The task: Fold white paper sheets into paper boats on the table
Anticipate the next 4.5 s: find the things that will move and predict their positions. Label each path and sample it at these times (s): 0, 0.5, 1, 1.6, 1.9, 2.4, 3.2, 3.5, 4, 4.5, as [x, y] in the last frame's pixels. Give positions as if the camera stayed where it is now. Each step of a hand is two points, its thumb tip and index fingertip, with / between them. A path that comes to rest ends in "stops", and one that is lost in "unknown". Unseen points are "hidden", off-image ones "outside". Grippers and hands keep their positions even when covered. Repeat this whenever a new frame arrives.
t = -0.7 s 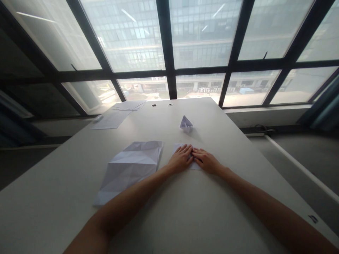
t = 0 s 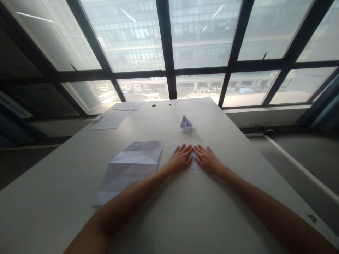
right hand: [196, 158]/[192, 148] [195, 159]/[190, 154] [204, 153]/[201, 145] [199, 155]/[195, 147] [202, 153]/[198, 147] [195, 160]/[194, 148] [195, 160]/[189, 153] [194, 162]/[188, 154] [196, 158]/[190, 155] [197, 157]/[190, 153]

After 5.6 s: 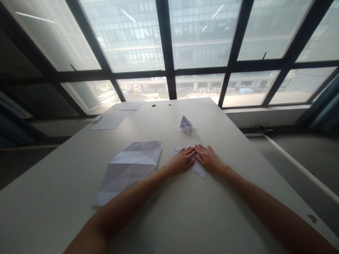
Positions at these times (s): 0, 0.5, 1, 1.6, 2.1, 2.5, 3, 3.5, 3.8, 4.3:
left hand: [195, 161]/[199, 150] [195, 160]/[200, 156] [193, 161]/[202, 157] [198, 168]/[200, 152] [197, 163]/[200, 156] [192, 158]/[197, 155] [194, 163]/[197, 150] [195, 163]/[199, 152] [195, 161]/[199, 158] [195, 160]/[200, 156]
right hand: [196, 157]/[193, 147] [198, 155]/[195, 146] [198, 157]/[193, 148] [198, 155]/[195, 147] [199, 154]/[196, 148] [200, 153]/[196, 150] [198, 158]/[194, 148] [196, 160]/[194, 148] [198, 155]/[196, 149] [198, 156]/[195, 157]

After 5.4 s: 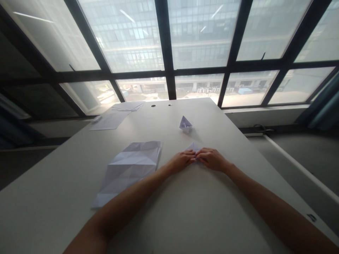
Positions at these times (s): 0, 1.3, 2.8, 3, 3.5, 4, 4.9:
left hand: [197, 160]/[200, 158] [198, 167]/[200, 152] [196, 164]/[191, 149] [193, 160]/[187, 147] [193, 160]/[198, 150] [195, 164]/[196, 149] [188, 151]/[188, 150]
right hand: [199, 159]/[197, 160] [197, 156]/[194, 147] [199, 155]/[196, 147] [199, 155]/[196, 146] [198, 157]/[191, 148] [196, 163]/[191, 148] [204, 150]/[200, 150]

